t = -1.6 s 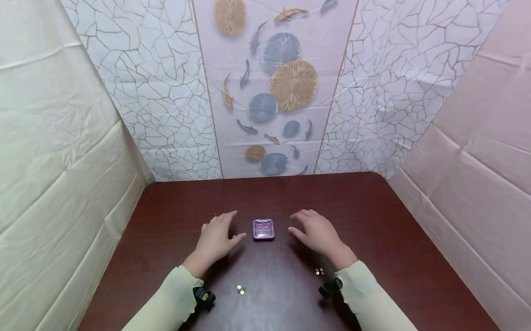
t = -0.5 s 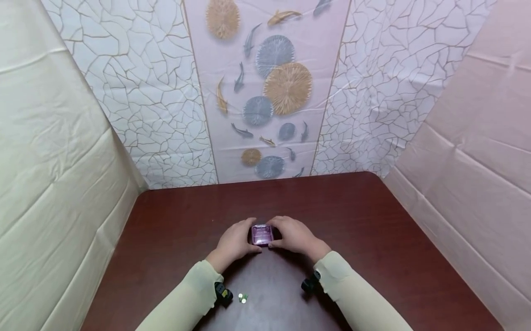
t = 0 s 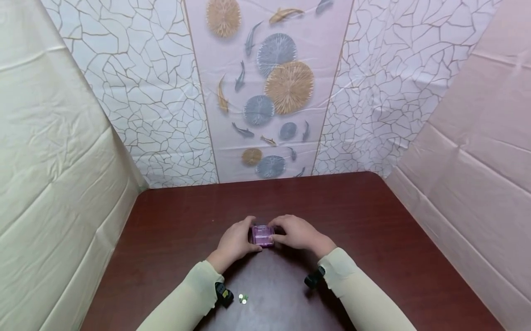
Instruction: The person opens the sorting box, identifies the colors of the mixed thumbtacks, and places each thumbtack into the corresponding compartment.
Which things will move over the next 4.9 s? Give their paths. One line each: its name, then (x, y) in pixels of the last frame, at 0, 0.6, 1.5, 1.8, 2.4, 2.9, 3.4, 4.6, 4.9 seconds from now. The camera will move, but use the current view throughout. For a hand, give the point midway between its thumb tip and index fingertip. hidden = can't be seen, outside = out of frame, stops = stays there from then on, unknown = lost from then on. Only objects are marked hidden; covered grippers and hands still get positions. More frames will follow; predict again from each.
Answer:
silver thumbtack: hidden hidden (313, 236) (313, 236) (313, 236) (313, 235) (303, 231) (268, 229) (269, 230)
left hand: (264, 232) (264, 231) (262, 231) (260, 231) (237, 234) stops
right hand: (274, 231) (273, 221) (298, 211) (314, 215) (318, 234) (317, 235) (308, 230) (274, 229) (274, 229)

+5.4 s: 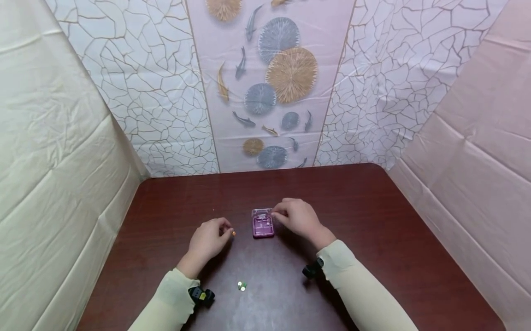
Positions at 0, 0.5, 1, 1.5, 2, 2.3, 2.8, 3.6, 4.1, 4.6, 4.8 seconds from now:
silver thumbtack: (311, 226) (311, 226) (310, 227) (309, 227) (304, 222) (289, 219) (271, 221) (269, 224) stops
right hand: (278, 213) (306, 211) (315, 225) (315, 226) (309, 221) (294, 219) (276, 220) (283, 218) (300, 219) stops

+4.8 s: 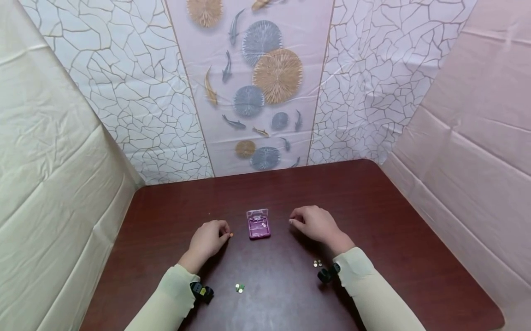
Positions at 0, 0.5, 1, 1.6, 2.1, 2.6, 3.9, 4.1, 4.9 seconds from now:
gold thumbtack: (229, 234) (230, 234) (228, 233) (234, 228) (242, 225) (249, 224) (250, 224) (249, 223) (253, 225)
left hand: (236, 234) (237, 235) (235, 233) (240, 228) (248, 224) (255, 223) (256, 223) (254, 224) (243, 231)

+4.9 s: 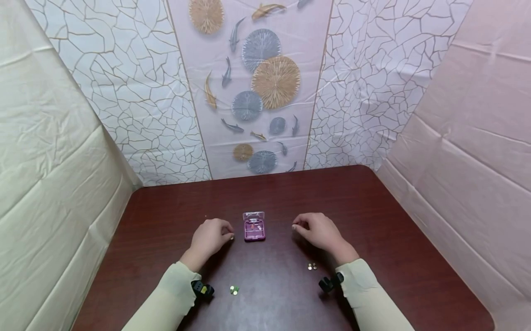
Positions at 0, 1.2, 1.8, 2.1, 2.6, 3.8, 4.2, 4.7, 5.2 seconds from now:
gold thumbtack: (231, 239) (232, 239) (236, 233) (242, 227) (250, 223) stops
left hand: (239, 233) (239, 237) (242, 232) (247, 227) (256, 221) (250, 227) (241, 231) (236, 234) (236, 234)
right hand: (298, 226) (298, 226) (298, 226) (299, 226) (300, 226) (303, 226) (308, 232) (316, 258) (319, 261)

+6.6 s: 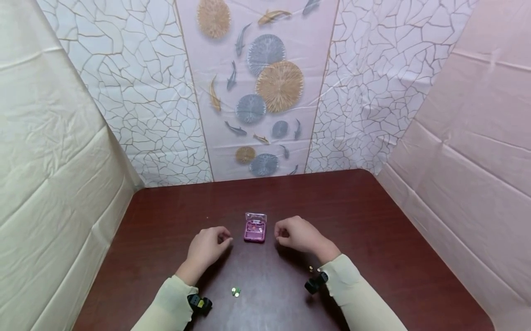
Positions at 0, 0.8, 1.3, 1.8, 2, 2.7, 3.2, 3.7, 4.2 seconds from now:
dark bronze thumbtack: (277, 239) (261, 236) (257, 237) stops
dark bronze thumbtack: (311, 270) (311, 270) (311, 270) (311, 270) (311, 270) (310, 270) (309, 266) (299, 257) (279, 244)
right hand: (283, 237) (265, 234) (274, 234) (298, 245) (307, 251) (317, 265) (316, 261) (306, 256) (285, 243)

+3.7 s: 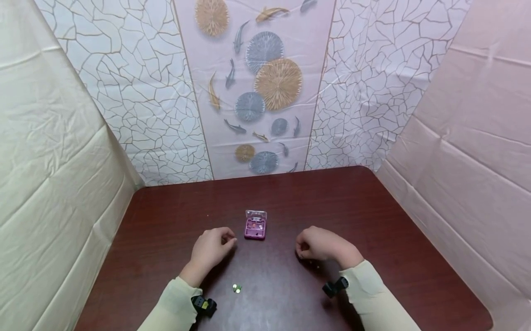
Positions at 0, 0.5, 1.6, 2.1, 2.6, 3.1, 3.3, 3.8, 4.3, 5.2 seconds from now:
dark bronze thumbtack: (299, 254) (279, 241) (262, 232) (261, 233) (261, 233) (261, 233) (261, 233) (261, 233) (261, 233) hidden
dark bronze thumbtack: (310, 263) (310, 263) (310, 263) (310, 263) (310, 263) (312, 262) (312, 260) (300, 252) (272, 233) (262, 230)
right hand: (306, 252) (285, 240) (267, 230) (292, 231) (316, 257) (320, 257) (320, 255) (308, 250) (277, 232) (266, 228)

